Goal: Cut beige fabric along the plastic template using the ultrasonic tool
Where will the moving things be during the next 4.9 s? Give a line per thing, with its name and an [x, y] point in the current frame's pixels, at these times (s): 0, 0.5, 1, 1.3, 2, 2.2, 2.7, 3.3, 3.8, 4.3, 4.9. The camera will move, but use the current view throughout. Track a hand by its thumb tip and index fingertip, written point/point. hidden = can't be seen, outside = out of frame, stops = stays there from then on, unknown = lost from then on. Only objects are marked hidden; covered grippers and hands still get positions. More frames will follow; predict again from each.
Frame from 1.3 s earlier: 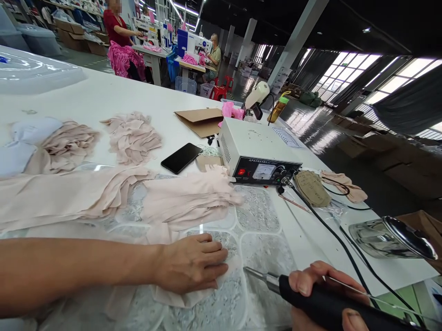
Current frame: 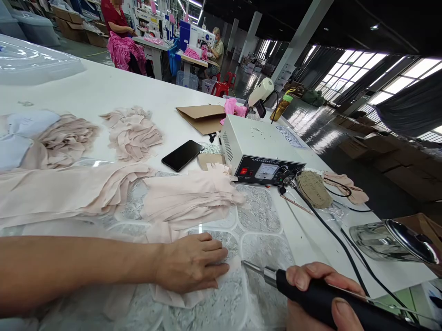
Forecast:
black handheld ultrasonic tool: [330, 303] [327, 297] [322, 300] [319, 299] [333, 317] [333, 318] [339, 315] outside outside outside outside
sheer beige fabric piece: [164, 294] [164, 294] [164, 294] [164, 294] [162, 295] [162, 295] [163, 296] [142, 255] [151, 246] [176, 266] [186, 263]
left hand: [218, 287]/[226, 269] [219, 288]/[226, 270] [218, 288]/[225, 270] [218, 288]/[225, 270] [219, 286]/[226, 270] [219, 287]/[227, 271] [220, 290]/[230, 272] [213, 305]/[214, 302] [218, 290]/[219, 293] [228, 280]/[227, 275] [225, 284]/[232, 280]
right hand: [337, 296]/[331, 287] [331, 290]/[323, 277] [327, 295]/[317, 281] [320, 294]/[312, 278] [341, 314]/[327, 295] [335, 311]/[325, 293] [340, 308]/[336, 294] outside/[360, 321] outside/[365, 319] [375, 317]/[371, 303] [370, 303]/[363, 290]

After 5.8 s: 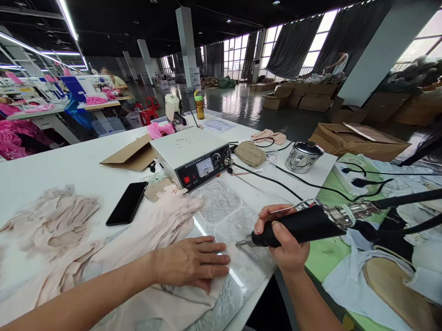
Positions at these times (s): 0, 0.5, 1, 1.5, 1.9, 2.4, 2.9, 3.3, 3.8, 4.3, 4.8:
black handheld ultrasonic tool: [304, 225] [303, 226] [304, 224] [302, 225] [295, 230] [295, 227] [296, 225] [291, 239] [285, 242] [283, 245] [280, 245]
sheer beige fabric piece: [169, 296] [168, 300] [168, 301] [165, 304] [150, 311] stops
left hand: [212, 295]/[225, 273] [212, 295]/[221, 273] [213, 290]/[225, 273] [212, 293]/[225, 276] [217, 299]/[224, 290] [216, 302]/[212, 289] [217, 301]/[213, 288] [218, 302]/[214, 288] [213, 300]/[211, 287] stops
right hand: [274, 221]/[272, 214] [274, 221]/[271, 213] [274, 222]/[270, 214] [273, 222]/[271, 214] [276, 225]/[270, 214] [275, 223]/[269, 214] [276, 223]/[269, 213] [280, 234]/[269, 223] [273, 238]/[264, 228] [271, 242]/[262, 231] [266, 242]/[260, 234]

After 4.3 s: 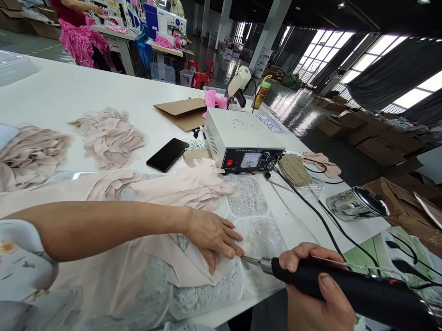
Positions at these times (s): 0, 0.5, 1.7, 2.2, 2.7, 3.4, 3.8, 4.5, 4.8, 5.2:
black handheld ultrasonic tool: [343, 286] [342, 285] [337, 288] [333, 288] [324, 291] [313, 297] [333, 308] outside outside outside
sheer beige fabric piece: [166, 251] [166, 251] [166, 251] [166, 251] [166, 251] [166, 251] [166, 251] [153, 241] [157, 230] [218, 256]
left hand: [213, 271]/[218, 262] [214, 271]/[217, 264] [226, 286]/[218, 262] [219, 276]/[217, 264] [227, 284]/[219, 263] [212, 274]/[216, 263] [211, 272]/[220, 265] [211, 279]/[218, 277] [206, 273]/[221, 277] [220, 256]/[234, 261]
right hand: [324, 273]/[315, 256] [318, 270]/[312, 258] [321, 275]/[313, 261] [311, 271]/[306, 263] [309, 280]/[301, 268] [307, 290]/[294, 274] [333, 297]/[320, 279] [341, 307]/[332, 287] [355, 324]/[336, 298] [364, 315]/[357, 296]

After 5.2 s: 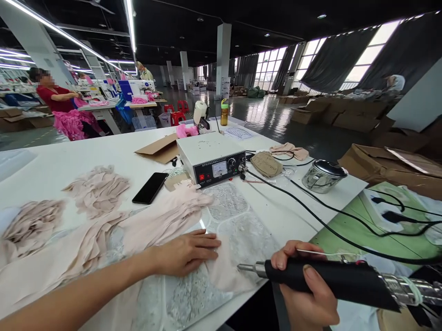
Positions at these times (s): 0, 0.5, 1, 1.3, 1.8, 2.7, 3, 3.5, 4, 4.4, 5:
black handheld ultrasonic tool: [335, 280] [339, 295] [329, 292] [326, 290] [329, 286] [318, 276] [311, 270] [298, 260] [292, 258] [289, 256] [291, 253]
sheer beige fabric piece: [211, 267] [213, 278] [215, 282] [214, 281] [216, 278] [216, 276] [216, 275] stops
left hand: [206, 264]/[220, 264] [208, 272]/[220, 261] [211, 275]/[221, 263] [228, 254]/[230, 259] [229, 255]/[224, 262] [221, 261]/[226, 264] [218, 256]/[228, 254] [219, 258]/[233, 248] stops
right hand: [307, 264]/[301, 250] [315, 282]/[304, 266] [301, 279]/[293, 261] [298, 275]/[292, 262] [301, 271]/[294, 256] [292, 263]/[286, 248] [288, 257]/[282, 244] [285, 252]/[280, 241] [286, 251]/[281, 241] [287, 251]/[280, 239] [293, 246]/[290, 239]

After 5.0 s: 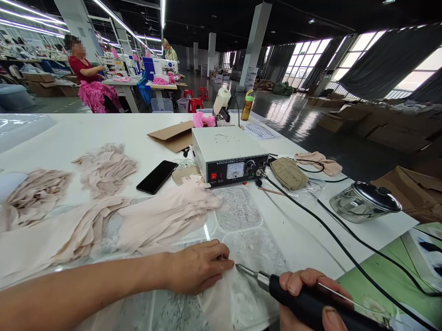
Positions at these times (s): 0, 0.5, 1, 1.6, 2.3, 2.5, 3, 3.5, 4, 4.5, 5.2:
black handheld ultrasonic tool: [325, 312] [322, 307] [322, 302] [333, 313] outside outside outside outside outside outside outside
left hand: [220, 275]/[236, 269] [220, 275]/[236, 269] [220, 276]/[235, 268] [222, 275]/[238, 269] [225, 273]/[239, 271] [226, 274]/[241, 273] [227, 276]/[239, 276] [227, 279]/[235, 278] [223, 281]/[233, 281] [222, 281]/[233, 282] [222, 278]/[232, 279]
right hand: [329, 303]/[323, 288] [323, 294]/[319, 281] [318, 291]/[318, 280] [331, 300]/[326, 289] [330, 313]/[317, 296] [333, 314]/[320, 296] [335, 320]/[318, 298] [334, 317]/[318, 299] [339, 324]/[322, 304] [331, 310]/[322, 296] [336, 319]/[323, 303]

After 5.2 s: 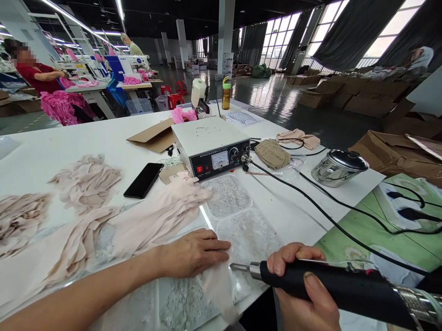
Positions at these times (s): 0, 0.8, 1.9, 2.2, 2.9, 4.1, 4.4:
black handheld ultrasonic tool: [331, 288] [338, 304] [327, 293] [327, 292] [344, 296] [326, 290] [328, 294]
sheer beige fabric piece: [215, 279] [218, 287] [218, 285] [218, 285] [156, 259] [137, 271] [138, 269]
left hand: [218, 262]/[228, 261] [218, 284]/[227, 269] [216, 286]/[226, 272] [216, 283]/[226, 273] [214, 284]/[222, 270] [210, 278]/[219, 271] [208, 280]/[219, 274]
right hand: [310, 270]/[300, 260] [319, 292]/[303, 277] [306, 276]/[299, 267] [302, 274]/[297, 268] [320, 280]/[308, 267] [308, 279]/[294, 267] [308, 281]/[295, 267]

